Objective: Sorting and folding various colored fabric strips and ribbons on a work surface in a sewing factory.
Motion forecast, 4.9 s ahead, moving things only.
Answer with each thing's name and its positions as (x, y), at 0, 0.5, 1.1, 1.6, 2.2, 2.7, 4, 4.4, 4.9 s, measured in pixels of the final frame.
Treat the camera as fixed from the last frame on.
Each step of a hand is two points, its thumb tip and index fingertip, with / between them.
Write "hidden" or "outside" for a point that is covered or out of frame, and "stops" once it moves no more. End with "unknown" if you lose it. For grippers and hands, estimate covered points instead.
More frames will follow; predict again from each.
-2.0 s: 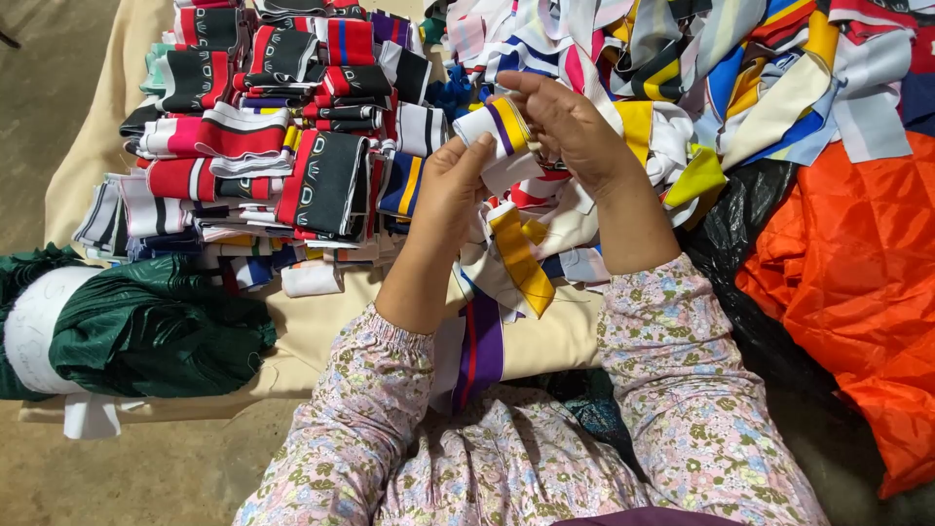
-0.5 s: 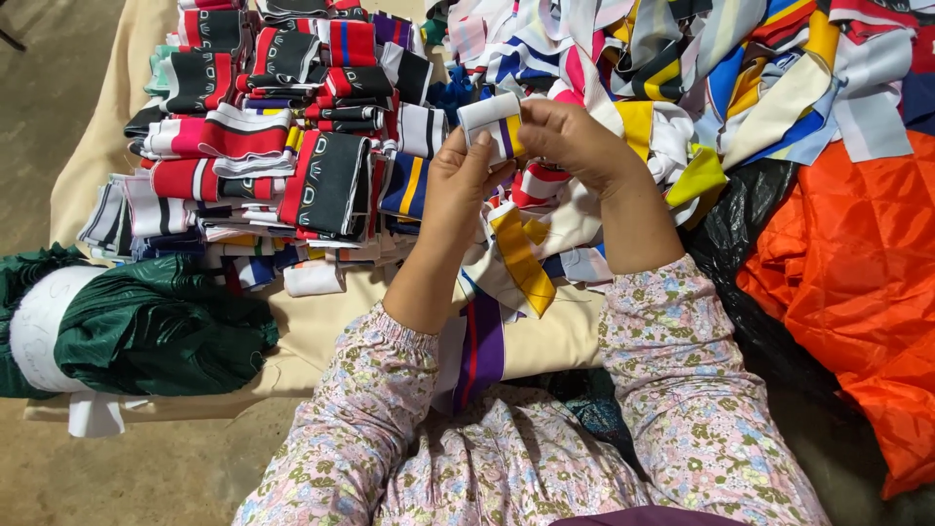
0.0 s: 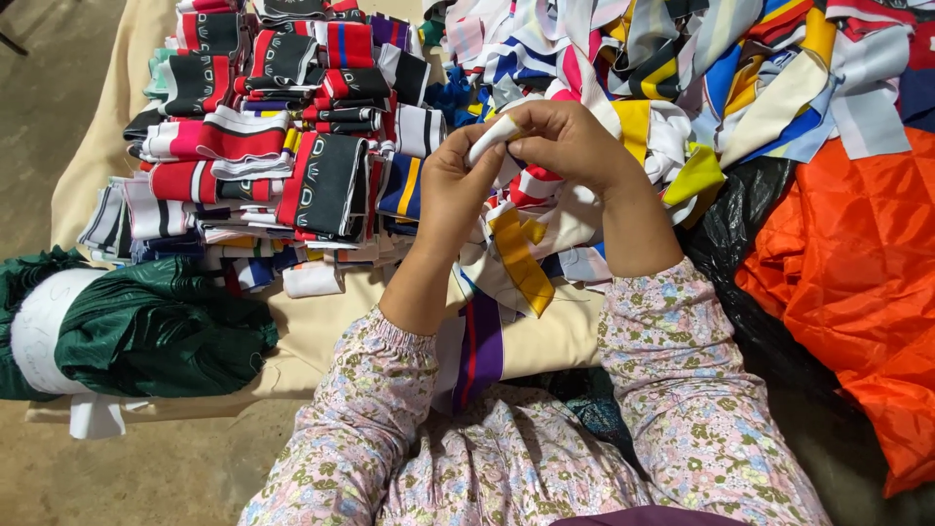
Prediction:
white fabric strip with yellow and purple stripes: (495, 134) (473, 150) (230, 12) (290, 56) (286, 58) hidden (281, 57) stops
black fabric strip with yellow stripe and grey back: (653, 72) (653, 72) (653, 72) (653, 72) (653, 72) (653, 72) (653, 72) (653, 72) (683, 12)
left hand: (504, 148)/(503, 128) (462, 176)/(465, 105) (208, 20)/outside (270, 50)/outside (263, 41)/(250, 4) (315, 12)/outside (528, 187)/(517, 135) (544, 204)/(553, 167) (538, 203)/(551, 170)
right hand: (513, 147)/(493, 133) (507, 167)/(487, 146) (508, 159)/(488, 150) (511, 163)/(491, 154) (510, 165)/(490, 153) (603, 51)/(594, 48) (592, 60)/(598, 55) (637, 55)/(639, 56) (638, 52)/(637, 56)

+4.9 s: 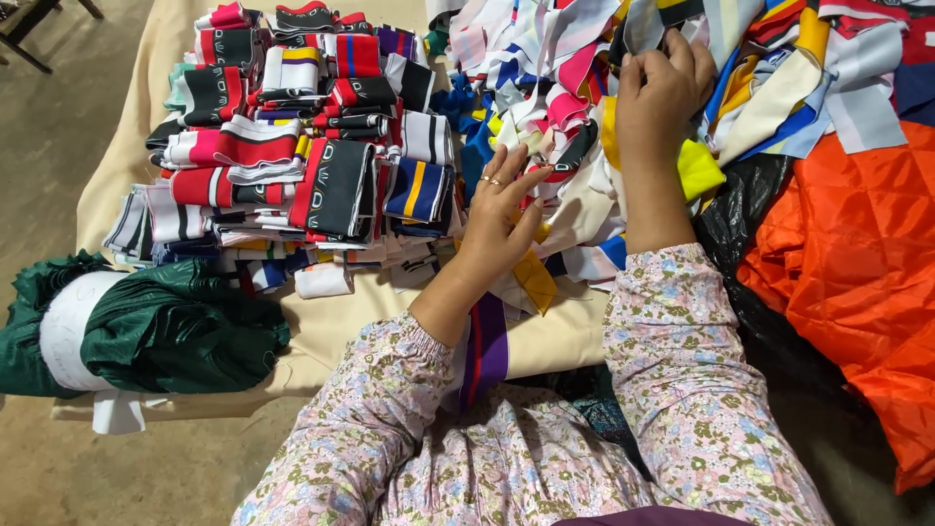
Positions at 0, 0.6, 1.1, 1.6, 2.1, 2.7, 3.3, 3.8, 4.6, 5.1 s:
black fabric strip with yellow stripe and grey back: (675, 15) (479, 196) (482, 153) (589, 146) (526, 167) (524, 132) (532, 116) (514, 124) (516, 119) (497, 127)
left hand: (537, 202)/(549, 169) (437, 157)/(503, 150) (481, 173)/(483, 132) (461, 168)/(530, 166) (504, 182)/(530, 150) (476, 163)/(485, 131) (544, 128)/(561, 116) (501, 114)/(523, 117) (517, 141)/(521, 167) (481, 123)/(503, 129)
right hand: (633, 55)/(632, 58) (494, 170)/(492, 189) (536, 173)/(518, 124) (613, 88)/(581, 66) (416, 269)/(385, 256) (576, 122)/(565, 120) (531, 90)/(590, 109) (523, 113)/(515, 111) (532, 78)/(531, 84) (519, 144)/(504, 134)

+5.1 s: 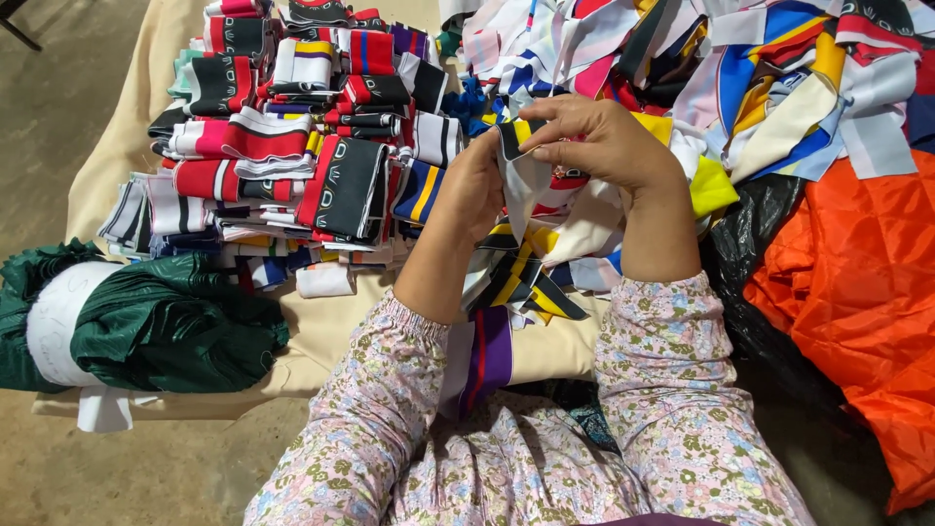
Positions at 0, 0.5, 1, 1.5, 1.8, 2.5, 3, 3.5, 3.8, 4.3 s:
black fabric strip with yellow stripe and grey back: (520, 137) (525, 132) (533, 125) (532, 124) (509, 140) (513, 132) (537, 110) (514, 131) (504, 135) (514, 132)
left hand: (498, 130)/(518, 137) (505, 130)/(518, 124) (536, 146)/(547, 131) (524, 141)/(529, 171) (503, 125)/(534, 132) (504, 129)/(498, 77) (531, 137)/(550, 158) (501, 126)/(516, 133) (469, 112)/(509, 97) (508, 131)/(476, 65)
right hand: (536, 153)/(522, 143) (564, 106)/(538, 81) (535, 84)/(536, 100) (535, 89)/(530, 97) (517, 146)/(510, 140) (546, 113)/(528, 74) (544, 96)/(541, 81) (526, 147)/(517, 129) (517, 158)/(499, 141) (541, 126)/(521, 94)

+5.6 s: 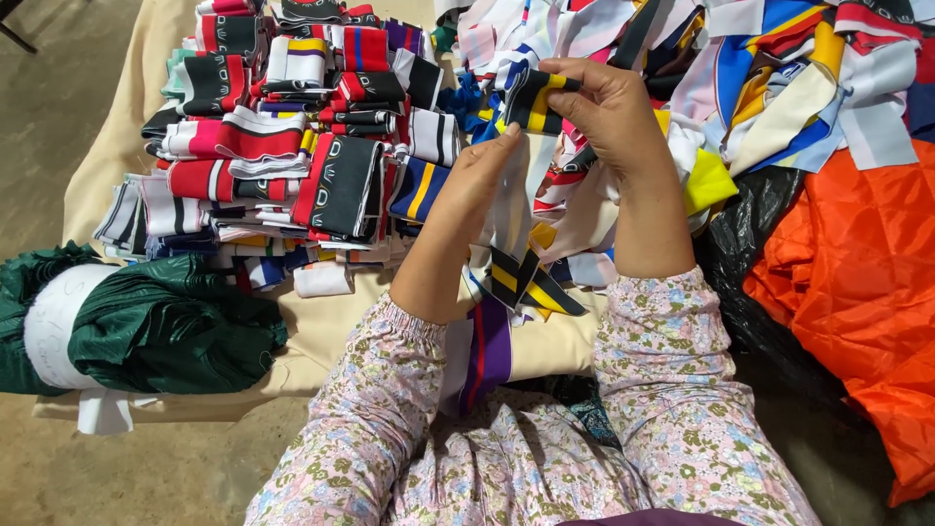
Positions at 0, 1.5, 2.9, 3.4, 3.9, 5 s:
black fabric strip with yellow stripe and grey back: (539, 102) (532, 99) (499, 118) (532, 97) (555, 86) (521, 113)
left hand: (517, 125)/(537, 148) (524, 132)/(518, 91) (492, 115)/(503, 108) (531, 146)/(535, 121) (541, 209)/(571, 204) (503, 126)/(507, 149)
right hand: (547, 97)/(539, 65) (536, 79)/(527, 79) (523, 141)/(499, 110) (539, 92)/(531, 67) (560, 85)/(549, 55) (528, 119)/(517, 82)

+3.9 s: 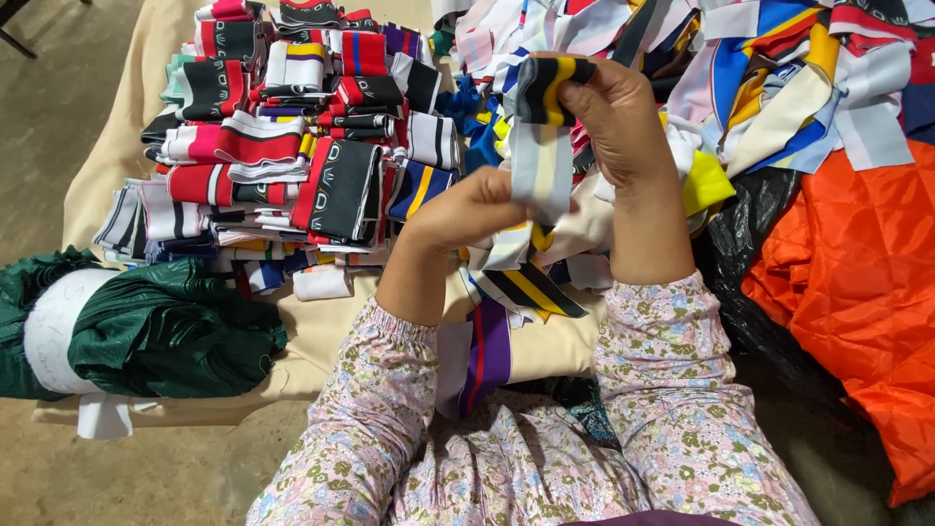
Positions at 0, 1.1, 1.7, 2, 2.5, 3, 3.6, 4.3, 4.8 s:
black fabric strip with yellow stripe and grey back: (552, 91) (520, 117) (499, 129) (507, 122) (528, 95) (500, 130) (509, 122) (523, 96) (495, 120)
left hand: (540, 212)/(569, 207) (501, 130)/(505, 153) (488, 120)/(502, 115) (503, 126)/(509, 89) (525, 147)/(536, 148) (476, 122)/(496, 126) (494, 123)/(498, 82) (520, 144)/(534, 143) (482, 124)/(496, 135)
right hand: (557, 89)/(546, 59) (526, 122)/(514, 86) (534, 132)/(502, 106) (507, 125)/(489, 109) (530, 86)/(521, 72) (515, 149)/(492, 127) (536, 116)/(513, 87) (520, 89)/(520, 80) (504, 136)/(491, 107)

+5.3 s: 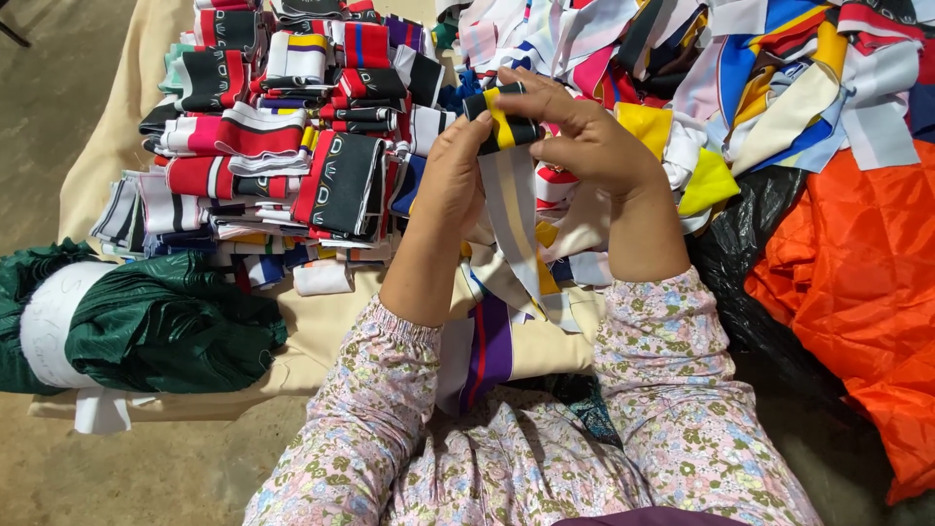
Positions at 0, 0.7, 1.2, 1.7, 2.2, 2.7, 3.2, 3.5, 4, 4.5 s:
black fabric strip with yellow stripe and grey back: (501, 118) (545, 79) (520, 98) (502, 122) (524, 112) (524, 105) (508, 124) (492, 115) (514, 121) (543, 92)
left hand: (486, 117)/(480, 109) (528, 146)/(540, 124) (505, 121)/(519, 143) (497, 127)/(506, 99) (527, 142)/(512, 87) (501, 124)/(514, 143) (491, 116)/(506, 92) (475, 109)/(483, 76) (502, 118)/(506, 77) (528, 141)/(539, 127)
right hand: (537, 150)/(495, 101) (551, 70)/(549, 62) (526, 95)/(522, 64) (540, 140)/(501, 113) (532, 105)/(524, 81) (527, 120)/(527, 94) (552, 151)/(499, 119) (526, 160)/(499, 140) (530, 107)/(508, 98) (540, 82)/(540, 69)

